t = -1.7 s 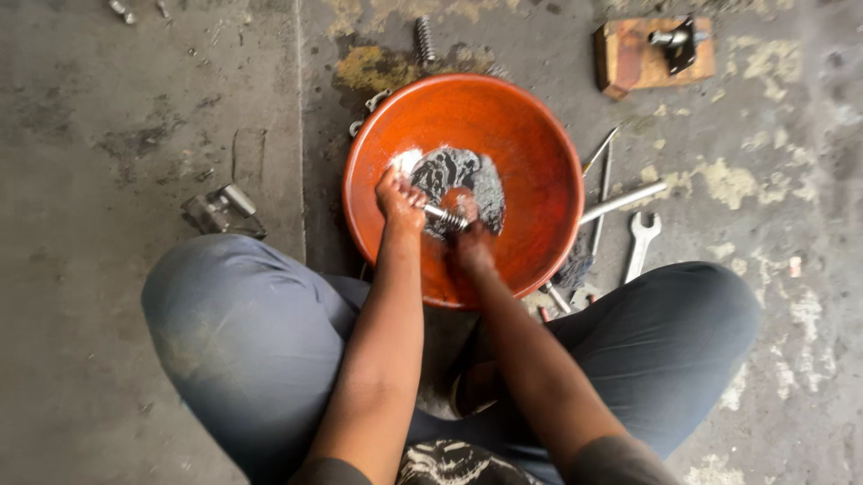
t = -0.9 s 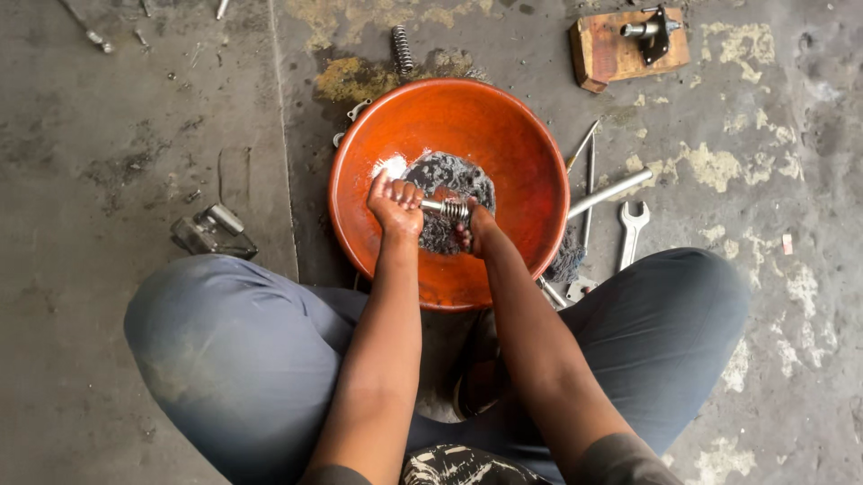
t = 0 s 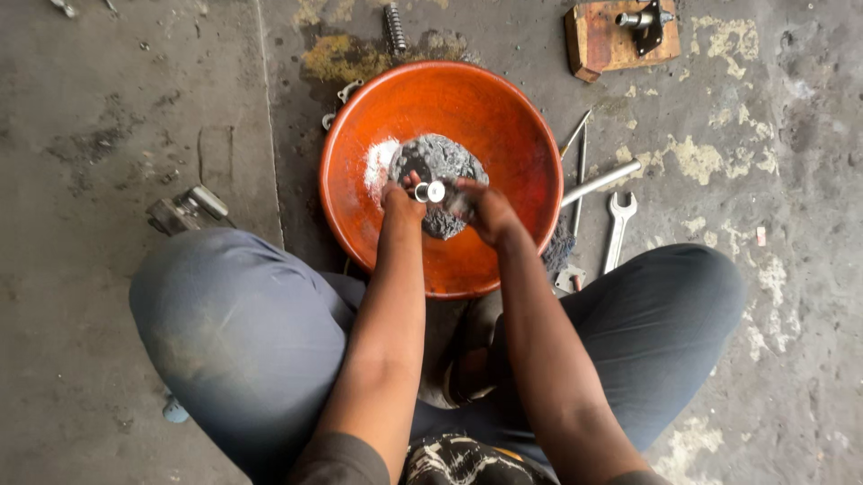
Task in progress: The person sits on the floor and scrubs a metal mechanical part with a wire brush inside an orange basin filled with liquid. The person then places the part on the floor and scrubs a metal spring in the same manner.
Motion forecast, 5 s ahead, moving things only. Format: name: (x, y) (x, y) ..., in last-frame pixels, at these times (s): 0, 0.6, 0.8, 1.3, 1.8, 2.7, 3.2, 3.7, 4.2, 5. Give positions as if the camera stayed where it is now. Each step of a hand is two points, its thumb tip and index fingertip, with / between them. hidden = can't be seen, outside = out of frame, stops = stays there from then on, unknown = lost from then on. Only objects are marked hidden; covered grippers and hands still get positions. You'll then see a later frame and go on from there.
steel spool shaft with spring: (430, 193) (432, 195) (432, 192) (429, 196) (425, 197) (420, 195) (413, 185) (413, 183) (431, 190) (427, 194)
grey scrubbing wad: (458, 201) (454, 186) (472, 194) (451, 217) (441, 187) (435, 235) (437, 230) (478, 188) (467, 206) (455, 225)
left hand: (395, 184)/(404, 182) (416, 180)/(416, 178) (420, 180)/(420, 179) (414, 174)/(421, 177) (399, 174)/(405, 175) (397, 151)/(414, 149) (369, 152)/(412, 162) (368, 156)/(408, 157) (404, 159)/(436, 161) (414, 162)/(424, 171)
right hand: (459, 186)/(449, 188) (447, 195)/(447, 189) (460, 196)/(474, 185) (440, 228)/(444, 221) (433, 202)/(430, 191) (430, 226)/(443, 217) (436, 220)/(435, 220) (475, 161)/(469, 145) (463, 133)/(456, 156) (452, 211)/(449, 212)

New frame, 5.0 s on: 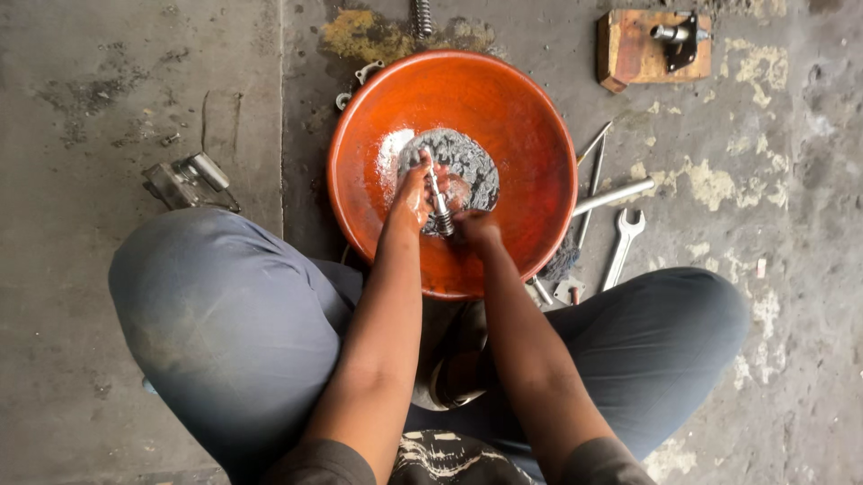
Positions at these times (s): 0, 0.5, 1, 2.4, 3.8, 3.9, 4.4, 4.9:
steel spool shaft with spring: (437, 195) (437, 192) (455, 208) (444, 213) (453, 201) (449, 204) (451, 197) (450, 193)
grey scrubbing wad: (460, 229) (449, 196) (479, 190) (468, 187) (501, 199) (477, 211) (484, 204) (495, 195)
left hand: (428, 162)/(437, 172) (432, 169)/(442, 173) (436, 165)/(462, 177) (441, 166)/(459, 179) (450, 173)/(474, 195) (451, 169)/(474, 187) (451, 174)/(470, 191) (446, 172)/(459, 188)
right hand: (459, 215)/(456, 215) (436, 195)/(446, 197) (480, 190)/(491, 191) (458, 187)/(467, 184) (498, 193)/(509, 192) (462, 223)/(476, 207) (452, 231)/(453, 226) (493, 175)/(485, 169)

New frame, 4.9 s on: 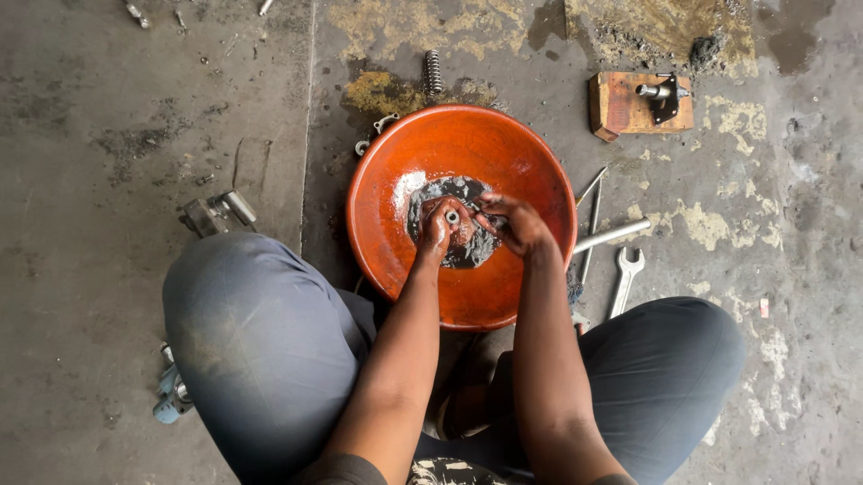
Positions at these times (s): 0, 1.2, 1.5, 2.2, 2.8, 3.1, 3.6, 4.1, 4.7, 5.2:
steel spool shaft with spring: (452, 218) (455, 215) (449, 214) (452, 222) (455, 215) (457, 221) (462, 229) (458, 201) (447, 199) (466, 210)
grey scrubbing wad: (494, 220) (485, 233) (484, 235) (491, 222) (500, 205) (465, 200) hidden hidden (494, 231) (483, 176)
left hand: (448, 199)/(460, 214) (449, 199)/(460, 214) (441, 187)/(454, 205) (451, 197)/(454, 215) (443, 200)/(456, 203) (448, 201)/(456, 201) (435, 190)/(453, 202) (438, 172)/(461, 181) (411, 168)/(438, 181) (442, 169)/(464, 178)
right hand: (492, 201)/(484, 196) (453, 258)/(460, 240) (473, 242)/(497, 226) (450, 254)/(451, 245) (496, 187)/(495, 170) (474, 170)/(461, 175) (470, 246)/(482, 225) (466, 237)/(477, 227) (490, 213)/(483, 199) (487, 151)/(473, 167)

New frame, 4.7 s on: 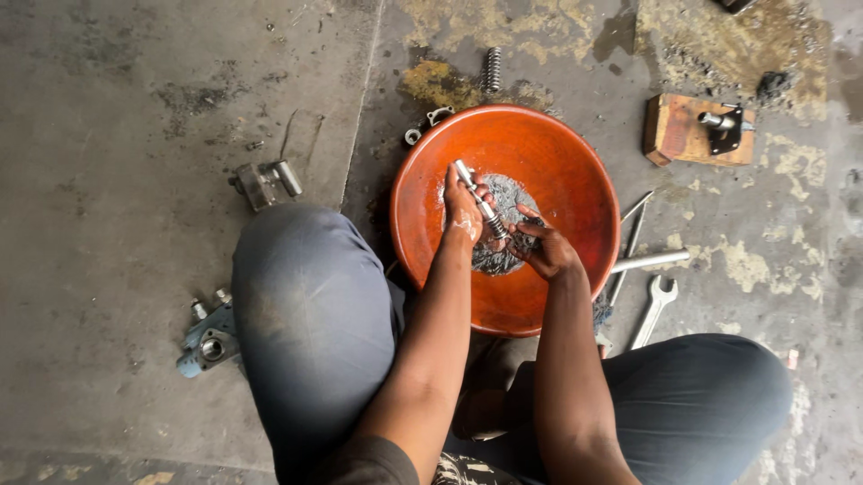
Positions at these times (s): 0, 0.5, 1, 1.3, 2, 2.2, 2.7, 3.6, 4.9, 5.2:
steel spool shaft with spring: (480, 201) (499, 215) (546, 167) (510, 150) (528, 208) (488, 203) (504, 195) (668, 125) (241, 296) (251, 290)
grey scrubbing wad: (523, 240) (525, 182) (500, 232) (490, 252) (501, 255) (493, 254) (496, 256) (486, 256) hidden hidden
left hand: (449, 164)/(475, 181) (481, 170)/(502, 183) (544, 119)/(539, 161) (446, 126)/(482, 144) (533, 189)/(526, 178) (500, 208)/(490, 190) (503, 204)/(510, 180) (695, 115)/(698, 96) (249, 311)/(240, 305) (258, 306)/(246, 300)
right hand: (523, 221)/(517, 206) (535, 159)/(518, 173) (502, 240)/(505, 244) (507, 238)/(502, 238) (519, 248)/(510, 246) (519, 243)/(511, 241) (511, 242)/(501, 241) (509, 253)/(500, 250) (508, 241)/(504, 241) (505, 234)/(502, 235)

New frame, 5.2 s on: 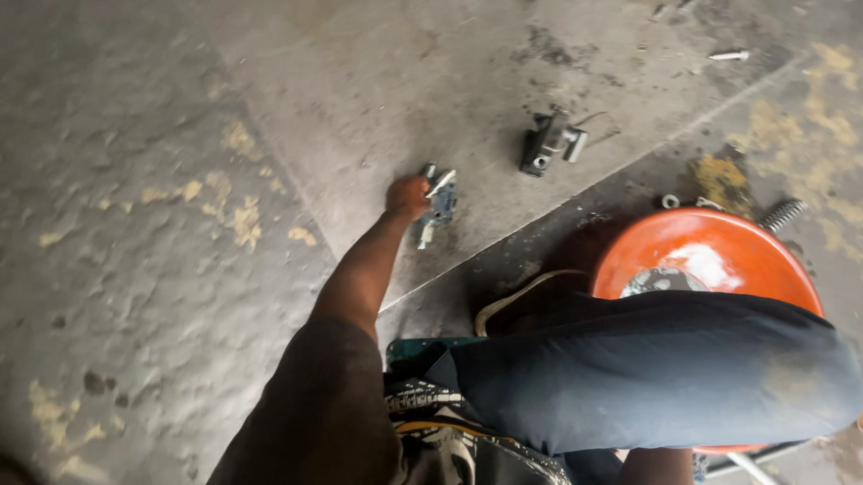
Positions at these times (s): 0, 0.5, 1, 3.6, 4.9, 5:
steel spool shaft with spring: (436, 187) (430, 183) (419, 170) hidden hidden hidden
orange plastic basin: (704, 276) (704, 276) (704, 276) (731, 279) outside outside
left hand: (428, 201)/(426, 190) (431, 200)/(424, 184) (418, 186)/(409, 176) (735, 167)/(739, 147) (704, 209)/(707, 198) (712, 211)/(716, 197)
right hand: (652, 321)/(647, 320) (724, 204)/(721, 207) (617, 103)/(611, 93) (725, 273)/(725, 272) outside outside

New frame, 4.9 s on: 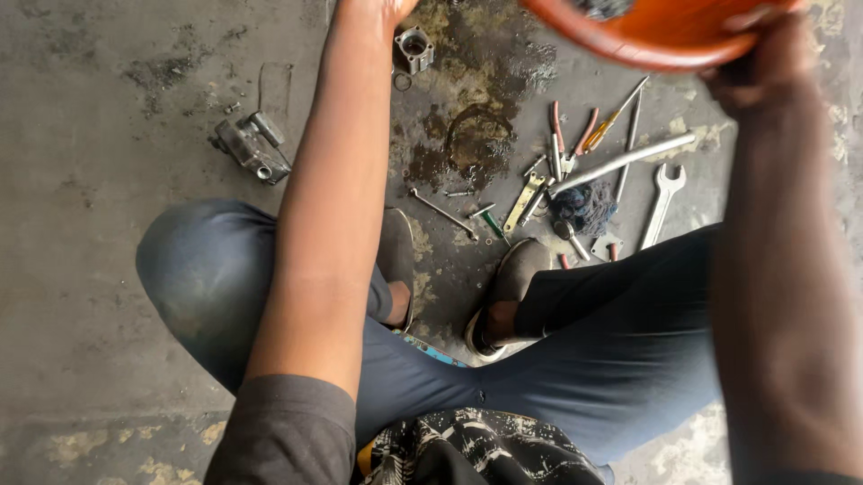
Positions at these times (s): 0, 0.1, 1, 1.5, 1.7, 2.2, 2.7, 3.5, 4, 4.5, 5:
orange plastic basin: (654, 16) (689, 5) outside (587, 17) (585, 15) outside outside outside (605, 13) (486, 53) (471, 65)
small flanged metal housing: (414, 50) (414, 50) (416, 42) outside outside (495, 36) stops
thick metal washer: (365, 69) (365, 69) (365, 69) (365, 69) (365, 69) (365, 69) (374, 60) (393, 42) (422, 50) (482, 66) (482, 66)
left hand: (406, 40)/(399, 22) (417, 25)/(408, 4) (424, 73)/(402, 44) outside (534, 54)/(531, 16) outside (374, 92)/(375, 86) (400, 72)/(391, 77) unknown
right hand: (712, 40)/(697, 12) (768, 19)/outside (833, 72)/(821, 67) (592, 124)/(594, 119) (587, 128)/(593, 119) (612, 112)/(619, 95) (736, 41)/(734, 18) (718, 39)/(717, 27) (603, 83)/(606, 80) (508, 143)/(515, 143) (521, 156)/(514, 149)

